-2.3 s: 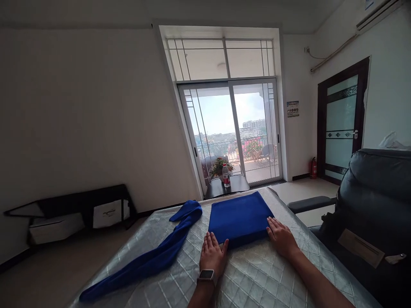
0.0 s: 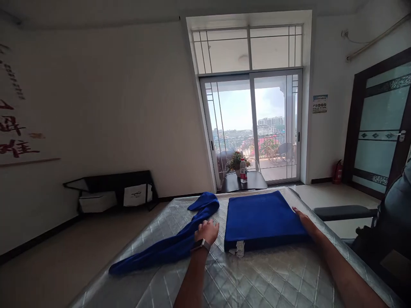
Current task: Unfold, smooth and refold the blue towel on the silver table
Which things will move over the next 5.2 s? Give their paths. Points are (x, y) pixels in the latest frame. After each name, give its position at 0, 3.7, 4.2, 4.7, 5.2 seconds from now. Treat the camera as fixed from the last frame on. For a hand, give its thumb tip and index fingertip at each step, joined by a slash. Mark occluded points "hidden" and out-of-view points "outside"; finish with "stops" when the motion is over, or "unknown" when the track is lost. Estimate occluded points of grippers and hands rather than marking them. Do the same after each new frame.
blue towel: (177, 245) hidden hidden outside hidden

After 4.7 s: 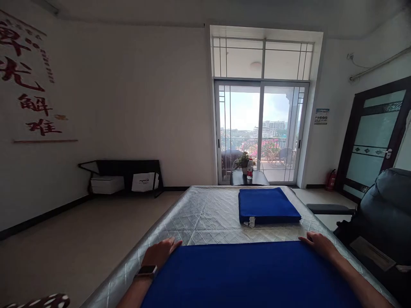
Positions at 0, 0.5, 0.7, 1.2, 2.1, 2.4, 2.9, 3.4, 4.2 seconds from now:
blue towel: (247, 275) (242, 300) stops
left hand: (180, 242)/(173, 251) (161, 243)/(164, 241) (175, 249)/(179, 245) (174, 264)/(182, 248) (176, 263)/(180, 248) (177, 263)/(180, 247) (186, 264)/(184, 249) (183, 266)/(184, 248) (182, 266)/(184, 249)
right hand: (300, 237)/(309, 246) (308, 229)/(310, 235) (276, 232)/(276, 235) (173, 274)/(185, 251) (297, 254)/(298, 242) (308, 253)/(310, 241) (278, 250)/(280, 237) (185, 280)/(197, 256) (296, 258)/(296, 244)

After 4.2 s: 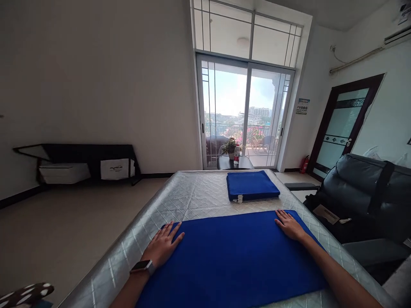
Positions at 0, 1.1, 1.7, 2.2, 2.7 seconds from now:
right hand: (276, 221)/(275, 212) (190, 248)/(192, 230) (230, 230)/(232, 218) (286, 219)/(285, 211) (287, 219)/(287, 212)

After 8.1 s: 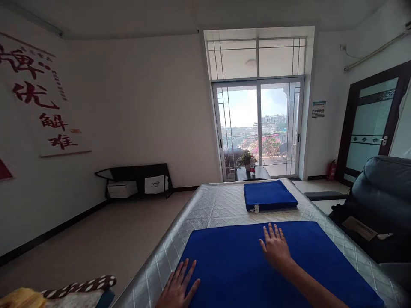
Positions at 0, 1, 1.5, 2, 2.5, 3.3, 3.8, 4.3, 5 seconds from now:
right hand: (260, 241)/(264, 229) (282, 271)/(284, 252) (335, 274)/(333, 258) (263, 250)/(264, 236) (262, 238)/(259, 226) (274, 231)/(274, 222) (304, 230)/(305, 222) (300, 226)/(301, 218) (259, 236)/(257, 225)

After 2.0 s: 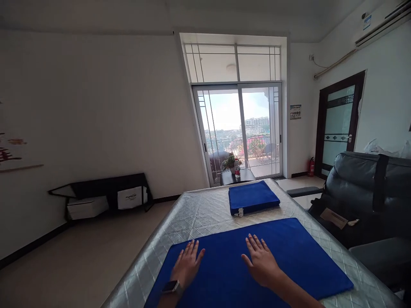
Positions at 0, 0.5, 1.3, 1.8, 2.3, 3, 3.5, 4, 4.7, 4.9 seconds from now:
left hand: (201, 255)/(199, 244) (246, 238)/(243, 230) (219, 244)/(223, 234) unknown
right hand: (243, 255)/(246, 240) (244, 242)/(242, 230) (256, 233)/(257, 223) (285, 227)/(286, 219) (280, 224)/(282, 216) (242, 240)/(240, 229) (273, 228)/(273, 220) (288, 226)/(289, 218) (289, 223)/(290, 216) (266, 235)/(266, 224)

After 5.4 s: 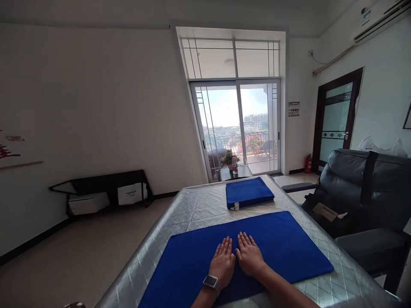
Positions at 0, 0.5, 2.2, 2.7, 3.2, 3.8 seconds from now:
left hand: (232, 254)/(232, 240) (163, 278)/(164, 265) unknown
right hand: (237, 249)/(237, 236) (261, 245)/(262, 233) (288, 256)/(286, 241) (302, 248)/(298, 236) (269, 235)/(268, 225) (233, 233)/(232, 221)

